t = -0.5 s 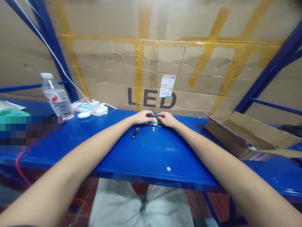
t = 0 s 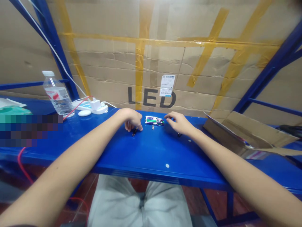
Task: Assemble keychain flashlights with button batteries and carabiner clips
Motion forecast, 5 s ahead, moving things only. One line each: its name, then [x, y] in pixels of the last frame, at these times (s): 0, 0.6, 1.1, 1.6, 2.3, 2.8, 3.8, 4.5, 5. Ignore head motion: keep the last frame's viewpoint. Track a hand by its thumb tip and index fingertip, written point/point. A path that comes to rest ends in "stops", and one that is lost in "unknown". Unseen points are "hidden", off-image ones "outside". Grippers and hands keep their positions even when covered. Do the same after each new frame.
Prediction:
black keychain flashlight: [134, 132] [160, 119] [163, 122] [163, 123] [162, 125] [162, 125] [164, 124] [164, 123] [161, 127]
silver button battery: [153, 126] [153, 126] [153, 126] [153, 126] [153, 126] [153, 128] [162, 125] hidden hidden
left hand: [142, 133]/[135, 129] [163, 116]/[159, 116] [150, 125]/[152, 128] [150, 127]/[152, 130] [150, 134]/[149, 131] [148, 134]/[150, 133] [161, 127]/[163, 127] [160, 126]/[161, 127] [152, 125]/[156, 129]
right hand: [167, 118]/[163, 118] [157, 122]/[156, 125] [163, 122]/[163, 122] [161, 126]/[161, 128] [160, 131]/[158, 130] [160, 132]/[159, 129] [162, 131]/[158, 125] [161, 128]/[161, 125] [161, 127]/[162, 125]

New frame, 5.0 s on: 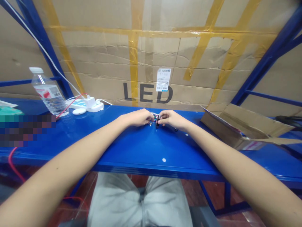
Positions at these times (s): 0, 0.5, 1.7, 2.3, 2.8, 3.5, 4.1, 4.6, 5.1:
black keychain flashlight: [158, 122] [158, 122] [161, 118] [160, 119] [158, 121] [159, 121] [156, 118] [141, 103] [146, 107]
silver button battery: [151, 124] [149, 123] [160, 119] [157, 118] hidden hidden hidden hidden hidden
silver button battery: [151, 125] [151, 125] [151, 125] [151, 125] [151, 124] [158, 119] [156, 115] hidden hidden
left hand: [148, 121]/[152, 125] [147, 125]/[147, 125] [158, 118]/[161, 119] [155, 118]/[158, 118] [149, 125]/[151, 126] [157, 118]/[160, 119] [156, 115]/[157, 114] [143, 99]/[144, 97] [149, 103]/[149, 102]
right hand: [157, 123]/[158, 120] [157, 128]/[155, 125] [160, 122]/[159, 120] [160, 122]/[159, 120] [158, 126]/[159, 122] [159, 126]/[158, 123] [157, 123]/[156, 117] [133, 133]/[131, 123] [146, 127]/[144, 128]

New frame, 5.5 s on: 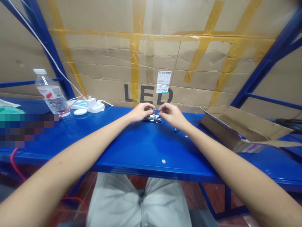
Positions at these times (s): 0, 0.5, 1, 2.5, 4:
black keychain flashlight: [152, 112] [155, 114] [155, 116] [157, 118] [156, 115]
flashlight end cap with chain: [159, 112] [159, 113] [160, 115] [161, 119] hidden
black carabiner clip: [176, 130] [176, 130] [176, 130] [176, 130] [161, 127]
left hand: [155, 112]/[156, 110] [158, 116]/[157, 114] [156, 114]/[157, 117] [161, 118]/[160, 121] [159, 116]/[159, 116]
right hand: [159, 114]/[159, 112] [159, 113]/[162, 110] [160, 116]/[161, 119] [161, 121]/[166, 122] [165, 127]/[165, 128]

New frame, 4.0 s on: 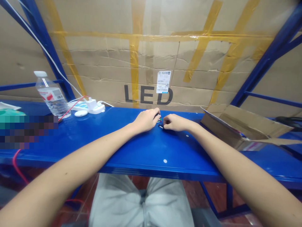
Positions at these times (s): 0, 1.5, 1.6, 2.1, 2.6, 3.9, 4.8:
black carabiner clip: [162, 127] [160, 121] [160, 121] [161, 121] [162, 121] [164, 119] hidden
left hand: [159, 116]/[159, 116] [157, 119]/[158, 120] [157, 119]/[158, 121] [157, 119]/[157, 121] [158, 120]/[158, 115] [154, 114]/[156, 111] [146, 97]/[158, 105]
right hand: [165, 128]/[166, 128] [157, 120]/[164, 120] [158, 119]/[164, 120] [158, 121]/[164, 120] [161, 121]/[163, 121] [162, 114]/[160, 114] [161, 116]/[162, 118]

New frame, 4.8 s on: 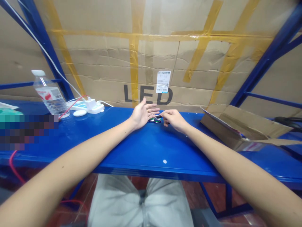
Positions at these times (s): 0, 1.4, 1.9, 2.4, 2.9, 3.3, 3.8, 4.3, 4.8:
black keychain flashlight: [159, 115] [160, 113] [160, 113] [160, 113] [160, 113] [160, 113] [159, 112] [157, 116] [153, 109]
flashlight end cap with chain: hidden hidden hidden hidden hidden hidden hidden [164, 115] [159, 109]
left hand: [146, 97]/[158, 105] [144, 96]/[156, 105] [143, 96]/[156, 105] [144, 96]/[156, 105] [144, 96]/[157, 105] [144, 96]/[157, 105] [149, 98]/[157, 107] [153, 115]/[153, 115] [149, 108]/[148, 108]
right hand: [161, 116]/[161, 118] [162, 112]/[161, 115] [162, 112]/[162, 116] [162, 113]/[162, 116] [162, 112]/[162, 114] [162, 111]/[162, 114] [161, 111]/[162, 114] [162, 119]/[162, 113] [160, 111]/[158, 110]

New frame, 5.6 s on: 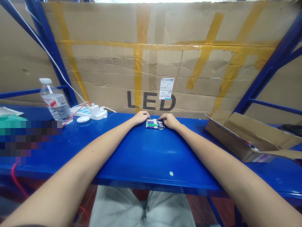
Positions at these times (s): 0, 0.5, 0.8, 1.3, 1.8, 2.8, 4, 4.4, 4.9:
purple keychain flashlight: [152, 127] [152, 127] [152, 127] [152, 127] [152, 127] [159, 131] [165, 131] [160, 129] [161, 127]
left hand: [149, 116]/[150, 118] [143, 113]/[144, 117] [141, 117]/[141, 119] [137, 121]/[136, 122] [151, 121]/[152, 122] [155, 129]/[154, 129] [162, 131]/[165, 129] [165, 134]/[163, 128] [160, 128]/[161, 128]
right hand: [166, 120]/[157, 120] [170, 120]/[163, 119] [170, 121]/[164, 122] [169, 121]/[165, 123] [173, 124]/[169, 124] [165, 134]/[165, 135] [165, 135]/[168, 134] [166, 133]/[167, 131] [166, 131]/[168, 132]

